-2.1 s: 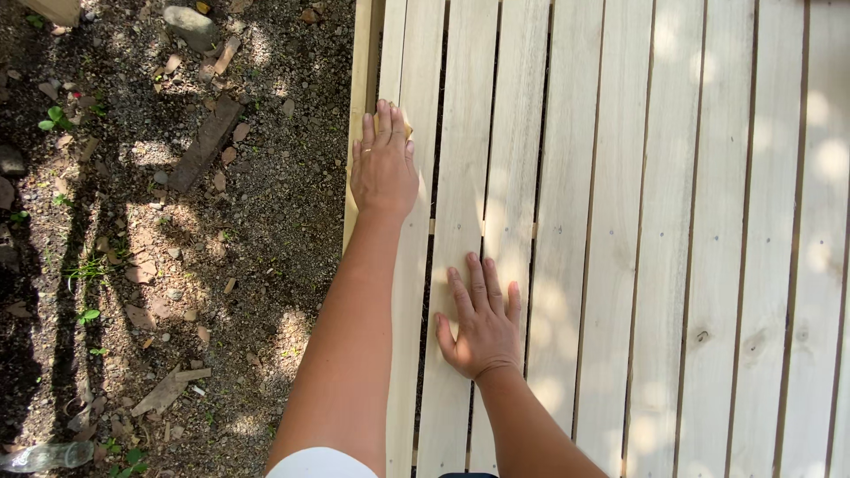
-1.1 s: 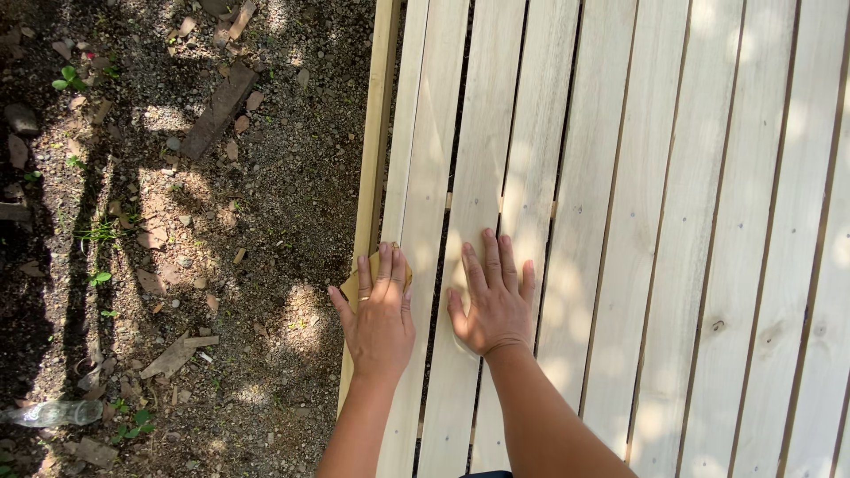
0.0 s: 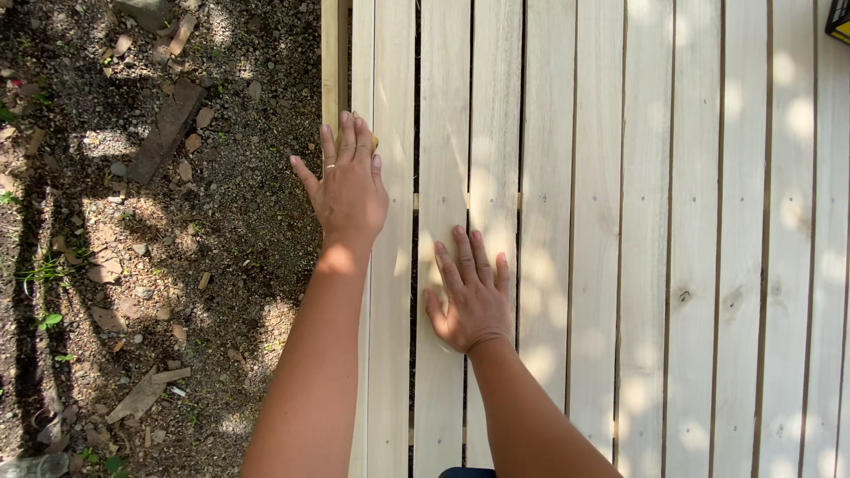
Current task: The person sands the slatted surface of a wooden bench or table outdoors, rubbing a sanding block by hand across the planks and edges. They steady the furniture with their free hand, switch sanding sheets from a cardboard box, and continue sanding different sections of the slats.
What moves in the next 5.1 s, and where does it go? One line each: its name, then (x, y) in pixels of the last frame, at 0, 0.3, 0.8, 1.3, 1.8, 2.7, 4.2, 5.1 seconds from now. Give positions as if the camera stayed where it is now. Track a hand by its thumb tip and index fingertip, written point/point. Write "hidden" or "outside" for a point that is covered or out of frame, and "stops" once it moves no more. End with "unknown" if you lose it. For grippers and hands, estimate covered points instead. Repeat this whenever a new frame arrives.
folded sandpaper piece, tan back and black grit: (363, 143) (361, 306) (365, 173) (391, 385) (449, 313) (469, 332) (636, 264) (616, 173)
left hand: (372, 162)/(360, 121) (369, 321)/(358, 281) (407, 179)/(405, 137) (434, 391)/(426, 353) (493, 321)/(485, 285) (511, 344)/(513, 304) (538, 303)/(521, 265) (528, 321)/(514, 285)
right hand: (431, 293)/(442, 242) (430, 296)/(441, 246) (433, 292)/(444, 242) (532, 284)/(553, 244) (563, 314)/(593, 276) (559, 310)/(589, 272) (601, 276)/(617, 234) (593, 189)/(599, 149)

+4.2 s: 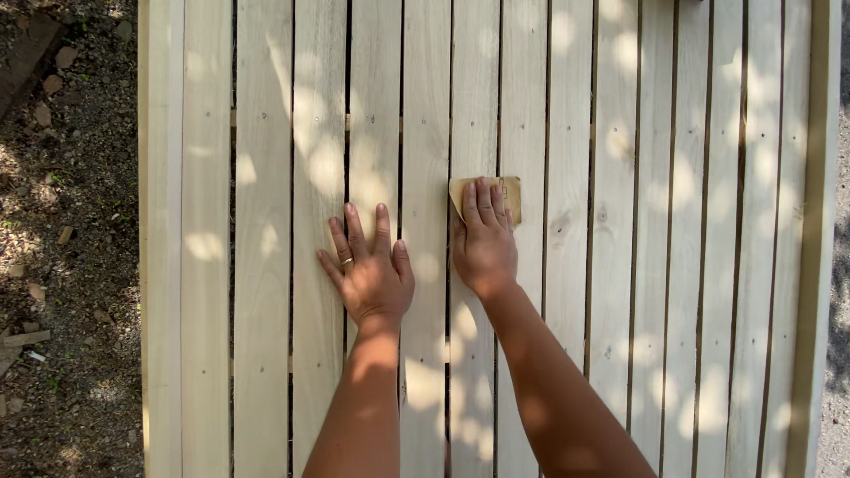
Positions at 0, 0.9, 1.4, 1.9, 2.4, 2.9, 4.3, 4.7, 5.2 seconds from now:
folded sandpaper piece, tan back and black grit: (486, 199) (469, 110) (464, 338) (462, 149) (456, 45) (454, 94) (504, 89) (545, 433) (556, 218)
left hand: (401, 243)/(381, 203) (396, 264)/(380, 227) (396, 266)/(381, 228) (395, 263)/(380, 226) (394, 271)/(379, 234) (393, 274)/(376, 236) (389, 269)/(371, 231) (383, 264)/(365, 225) (464, 192)/(461, 146)
right hand: (455, 212)/(468, 170) (448, 127)/(453, 87) (451, 369)/(449, 322) (445, 171)/(443, 128) (437, 66)/(438, 24) (435, 117)/(438, 78) (480, 106)/(489, 62) (523, 450)/(533, 404) (536, 231)/(546, 196)

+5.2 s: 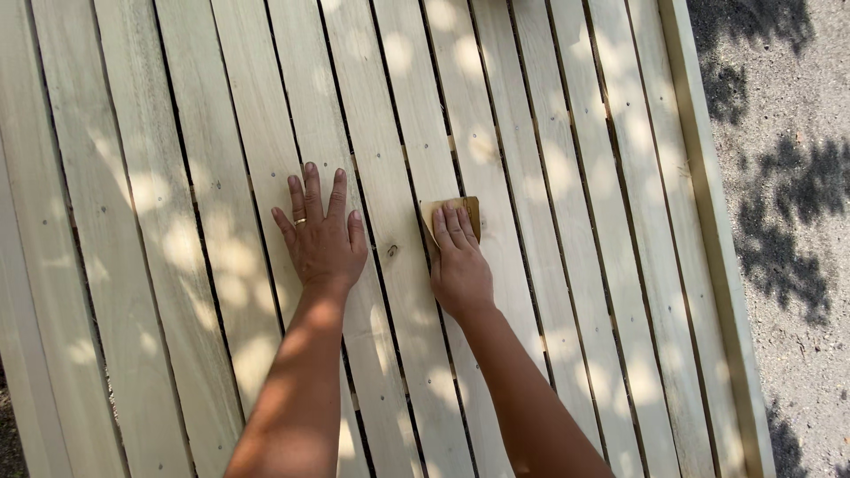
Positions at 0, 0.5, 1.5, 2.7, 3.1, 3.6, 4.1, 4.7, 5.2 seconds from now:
folded sandpaper piece, tan back and black grit: (450, 220) (429, 130) (435, 134) (452, 154) (449, 147) (453, 156) (452, 145) (475, 34) (464, 162)
left hand: (356, 215)/(339, 171) (370, 212)/(353, 171) (373, 232)/(356, 191) stops
right hand: (434, 238)/(436, 201) (415, 151)/(421, 118) (429, 127)/(427, 105) (448, 130)/(451, 130) (444, 128)/(446, 133) (450, 139)/(450, 144) (450, 132)/(450, 139) (477, 46)/(470, 32) (435, 174)/(436, 143)

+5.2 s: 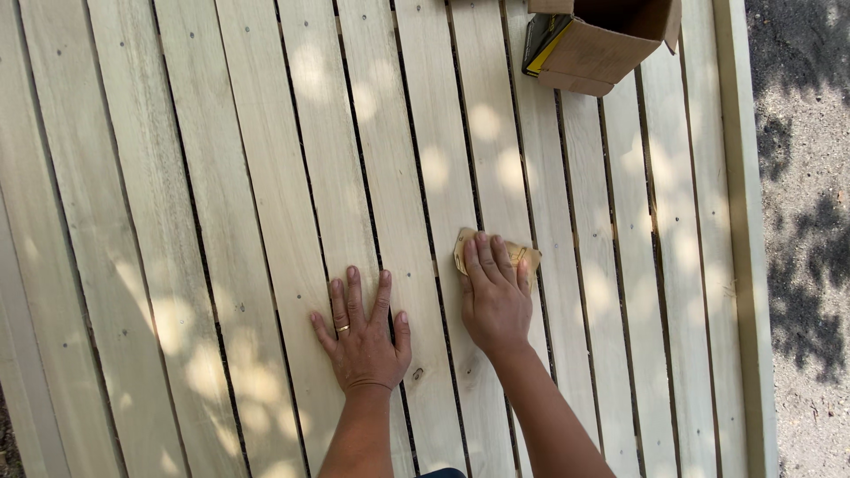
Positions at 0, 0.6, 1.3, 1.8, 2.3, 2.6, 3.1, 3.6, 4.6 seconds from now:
folded sandpaper piece, tan back and black grit: (495, 258) (494, 261) (419, 204) (489, 369) (459, 213) outside (531, 303) (562, 415) outside
left hand: (401, 315)/(384, 274) (398, 319)/(382, 276) (397, 314)/(379, 271) (396, 313)/(364, 271) (394, 300)/(360, 253) (388, 291)/(354, 247) (447, 472)/(422, 432) (471, 466)/(455, 422) outside
right hand: (463, 268)/(467, 234) (464, 270)/(465, 239) (390, 216)/(378, 179) (463, 382)/(453, 342) (421, 219)/(416, 177) outside (497, 304)/(499, 270) (529, 409)/(533, 372) outside

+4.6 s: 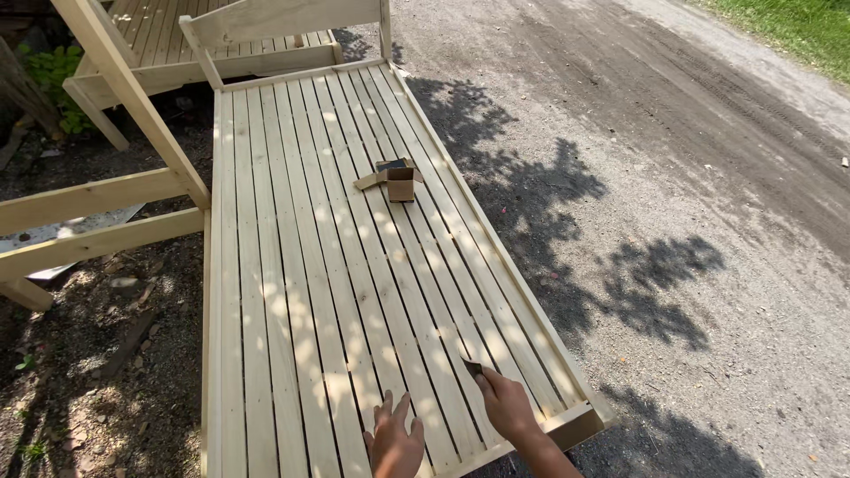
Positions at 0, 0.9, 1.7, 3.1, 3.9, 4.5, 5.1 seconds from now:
folded sandpaper piece, tan back and black grit: (473, 368) (590, 348) (593, 263) (468, 233) (457, 244) (449, 218) (435, 192)
left hand: (418, 423)/(406, 396) (560, 330)/(557, 342) (545, 277)/(545, 283) (471, 262)/(469, 255) (484, 272)/(473, 271) (466, 286)/(455, 283) (454, 263)/(444, 259)
right hand: (480, 378)/(480, 377) (610, 327)/(592, 336) (594, 257)/(595, 274) (469, 229)/(478, 240) (463, 253)/(455, 251) (454, 224)/(447, 224) (435, 195)/(428, 191)

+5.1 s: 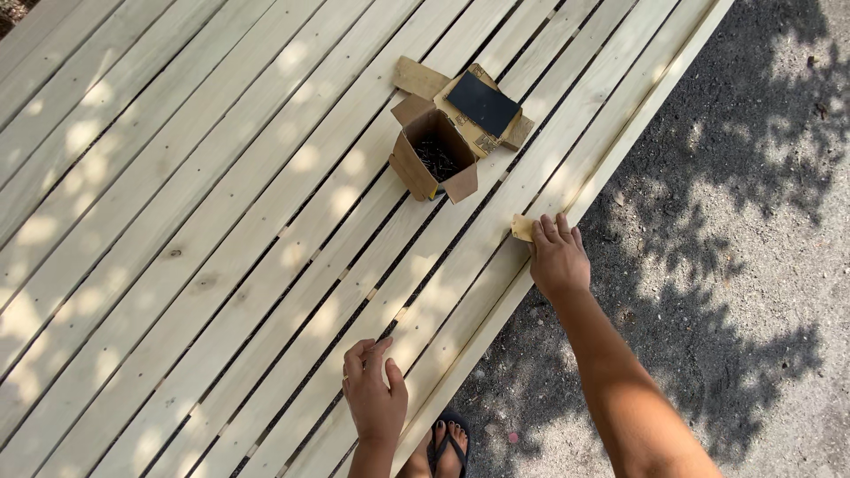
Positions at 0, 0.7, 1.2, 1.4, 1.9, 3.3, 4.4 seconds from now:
folded sandpaper piece, tan back and black grit: (531, 230) (530, 177) (508, 215) (557, 154) (451, 265) (551, 149) (549, 159)
open cardboard box of nails: (433, 154) (433, 154) (423, 163) (420, 152) (419, 143) stops
left hand: (391, 364)/(390, 341) (374, 297)/(374, 277) (413, 201)/(384, 200) (402, 180)/(389, 173) (376, 230)/(349, 227) (506, 206)/(493, 171) (547, 108)/(524, 84)
right hand: (524, 236)/(528, 215) (505, 184)/(511, 157) (514, 233)/(491, 208) (540, 169)/(539, 144) (462, 276)/(431, 265) (546, 172)/(531, 147) (546, 188)/(528, 180)

